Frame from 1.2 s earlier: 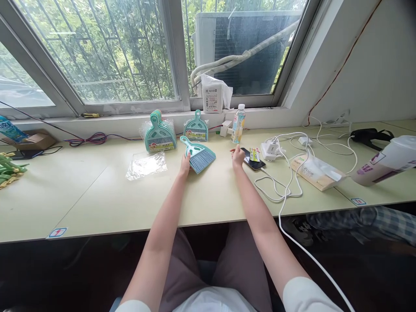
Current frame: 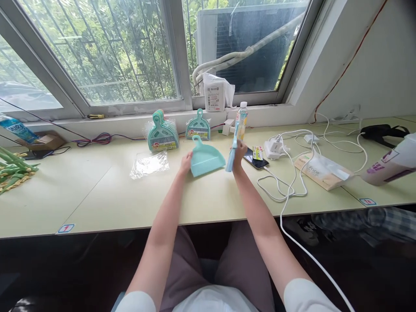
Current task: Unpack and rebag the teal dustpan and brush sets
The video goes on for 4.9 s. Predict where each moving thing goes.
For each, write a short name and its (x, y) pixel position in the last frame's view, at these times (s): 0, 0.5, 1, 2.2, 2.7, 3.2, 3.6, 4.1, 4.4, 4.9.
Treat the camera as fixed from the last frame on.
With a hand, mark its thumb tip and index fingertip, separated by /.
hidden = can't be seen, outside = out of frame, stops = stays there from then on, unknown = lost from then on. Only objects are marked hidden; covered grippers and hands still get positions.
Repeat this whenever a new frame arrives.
teal dustpan: (206, 160) (194, 164) (194, 164) (217, 166) (217, 167) (215, 166) (213, 159) (202, 154) stops
teal hand brush: (233, 152) (228, 166) (227, 167) (215, 163) (216, 165) (215, 165) (211, 158) (201, 153) (200, 157) (199, 153)
colorful label card: (257, 153) (257, 153) (257, 153) (257, 153) (257, 153) (257, 153) (257, 153) (224, 149) (202, 147) (202, 160)
left hand: (194, 151)/(197, 154) (178, 156)/(179, 158) (170, 155)/(173, 155) (201, 161)/(202, 156) (199, 163)/(204, 162) (200, 162)/(205, 158) (210, 158)/(208, 153) (194, 154)/(194, 153) (191, 149)/(199, 150) (197, 160)/(195, 155)
right hand: (233, 140)/(226, 148) (230, 148)/(229, 154) (231, 150)/(233, 153) (210, 161)/(212, 161) (207, 161)/(209, 163) (209, 162)/(210, 163) (219, 147)/(220, 148) (252, 150)/(250, 147) (211, 151)/(202, 151) (215, 158)/(204, 161)

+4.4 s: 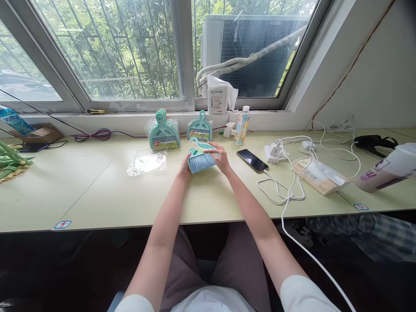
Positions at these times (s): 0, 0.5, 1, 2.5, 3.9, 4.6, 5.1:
teal dustpan: (202, 158) (201, 157) (200, 156) (214, 149) (209, 157) (204, 153) (207, 148)
teal hand brush: (201, 158) (200, 154) (199, 152) (212, 146) (207, 156) (202, 151) (206, 145)
colorful label card: (205, 147) (204, 161) (203, 160) (216, 153) (215, 158) (209, 157) (211, 154)
clear plastic bag: (147, 163) (147, 163) (147, 163) hidden (170, 148) (182, 135) (192, 139)
left hand: (193, 149)/(200, 151) (199, 160)/(196, 156) (198, 159)/(196, 154) unknown
right hand: (213, 153)/(204, 152) (216, 160)/(205, 162) (207, 159)/(205, 155) (215, 155)/(217, 152) (215, 160)/(215, 157) (208, 158)/(208, 156) (209, 154)/(212, 152)

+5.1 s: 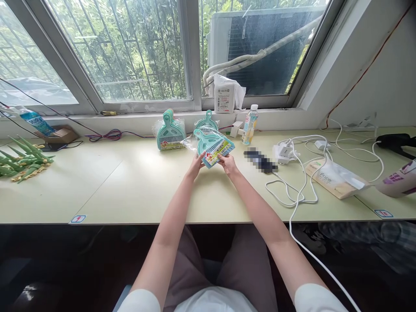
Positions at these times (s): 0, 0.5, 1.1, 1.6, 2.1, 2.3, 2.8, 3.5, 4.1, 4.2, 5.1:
colorful label card: (218, 153) (219, 153) (218, 157) (220, 157) (217, 154) (222, 152) (221, 154) (218, 154) (208, 153) (210, 157) (213, 158)
clear plastic bag: (198, 139) (205, 134) (210, 134) (212, 134) (207, 137) (213, 136) (210, 137) (215, 148) (205, 150) (207, 153) (211, 153)
left hand: (207, 152)/(207, 149) (211, 153)/(210, 148) (213, 156)/(208, 148) (214, 157)/(209, 148) (213, 158)/(209, 148) (214, 158)/(217, 154) (215, 157)/(214, 151) (213, 158)/(210, 152) (199, 157)/(200, 154) (201, 160)/(201, 155) (208, 162)/(208, 158)
right hand: (216, 154)/(218, 152) (219, 153)/(220, 151) (229, 151)/(227, 151) (232, 149)/(228, 152) (219, 153)/(223, 151) (224, 152)/(227, 149) (223, 152)/(226, 149) (222, 154)/(224, 149) (224, 154)/(225, 147) (229, 150)/(227, 149) (224, 155)/(224, 150)

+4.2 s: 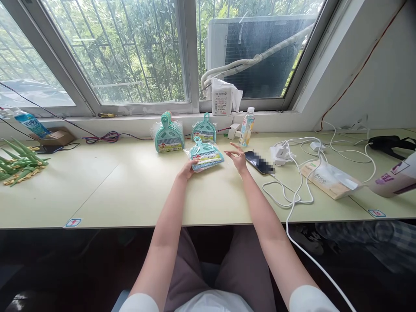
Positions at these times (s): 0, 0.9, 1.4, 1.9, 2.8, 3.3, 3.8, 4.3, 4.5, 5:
teal dustpan: (206, 155) (210, 155) (216, 147) (204, 145) (166, 141) (164, 140) (163, 140) (165, 138) stops
teal hand brush: (205, 153) (209, 152) (216, 145) (205, 143) (165, 139) (163, 138) (163, 138) (165, 136) stops
colorful label card: (207, 159) (211, 160) (217, 154) (204, 152) (166, 146) (167, 147) (167, 147) (169, 146) stops
clear plastic bag: (205, 155) (209, 155) (216, 148) (205, 146) (166, 140) (164, 140) (163, 139) (165, 137) stops
teal dustpan: (205, 130) (205, 130) (205, 130) (205, 130) (205, 130) (199, 131) (203, 138) (200, 155) stops
teal hand brush: (205, 128) (205, 128) (205, 128) (205, 128) (205, 128) (200, 130) (203, 135) (199, 152) stops
colorful label card: (206, 137) (206, 137) (206, 137) (206, 137) (206, 137) (179, 127) (190, 137) (190, 151) (190, 151) (199, 152)
clear plastic bag: (205, 129) (205, 129) (205, 129) (205, 129) (205, 129) (200, 131) (203, 137) (201, 154) (198, 156) (197, 157)
left hand: (199, 162)/(199, 157) (206, 164)/(206, 160) (208, 162)/(205, 154) (190, 153)/(193, 156) (157, 152)/(155, 150) (167, 152)/(165, 151) (166, 155)/(170, 154) (168, 150)/(169, 152) (168, 148)/(169, 147) (165, 147)/(168, 142)
right hand: (226, 152)/(225, 151) (221, 157)/(221, 152) (227, 154)/(231, 152) (217, 154)/(221, 154) (182, 146)/(181, 141) (201, 137)/(206, 134) (212, 142)/(214, 142) (211, 158)/(212, 157) (209, 159)/(210, 158) (209, 159)/(209, 157)

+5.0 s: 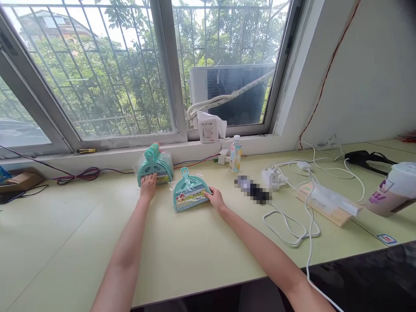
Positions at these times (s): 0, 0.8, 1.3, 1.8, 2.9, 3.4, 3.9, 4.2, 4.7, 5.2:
teal dustpan: (190, 192) (199, 181) (195, 184) (203, 186) (209, 181) (208, 189) (207, 198) (211, 198) (218, 203) (187, 183)
teal hand brush: (190, 189) (197, 178) (192, 182) (200, 185) (207, 180) (206, 188) (206, 197) (206, 198) (211, 202) (220, 202)
colorful label card: (191, 198) (203, 189) (200, 191) (209, 191) (215, 185) (221, 181) (258, 179) stops
clear plastic bag: (190, 191) (199, 181) (194, 184) (198, 184) (136, 204) (132, 211) stops
left hand: (154, 182)/(158, 175) (190, 181)/(188, 180) (187, 187)/(185, 184) (186, 186)/(188, 188) (154, 185)/(146, 180) unknown
right hand: (204, 191)/(203, 189) (213, 184)/(211, 179) (205, 189)/(206, 194) (211, 187)/(214, 183) (217, 184)/(219, 180) (222, 180)/(219, 185) (231, 175)/(223, 176) (203, 192)/(205, 191) (216, 183)/(212, 190) unknown

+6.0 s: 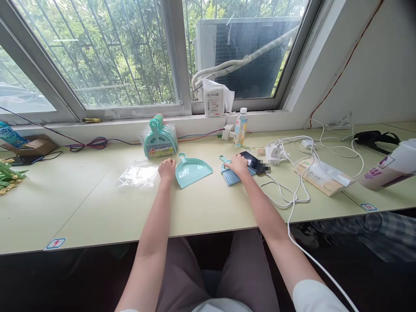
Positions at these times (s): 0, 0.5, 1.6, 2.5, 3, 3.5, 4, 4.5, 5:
teal dustpan: (192, 172) (204, 173) (220, 172) (204, 165) (199, 163) (199, 164) (201, 162) (200, 155) (203, 156)
teal hand brush: (232, 172) (224, 171) (219, 171) (204, 164) (199, 162) (199, 163) (199, 160) (198, 154) (200, 155)
colorful label card: (258, 152) (258, 152) (258, 152) (258, 152) (243, 155) (227, 159) (210, 163) (206, 158) (210, 159)
left hand: (174, 160)/(176, 164) (191, 167)/(190, 169) (199, 170)/(204, 170) (200, 164)/(199, 161) (193, 162)/(192, 159) (194, 162)/(192, 160) (198, 162)/(196, 160) (201, 165)/(196, 155) (201, 164)/(197, 156)
right hand: (225, 163)/(233, 160) (220, 163)/(222, 162) (210, 170)/(212, 168) (242, 147)/(241, 142) (252, 152)/(252, 151) unknown

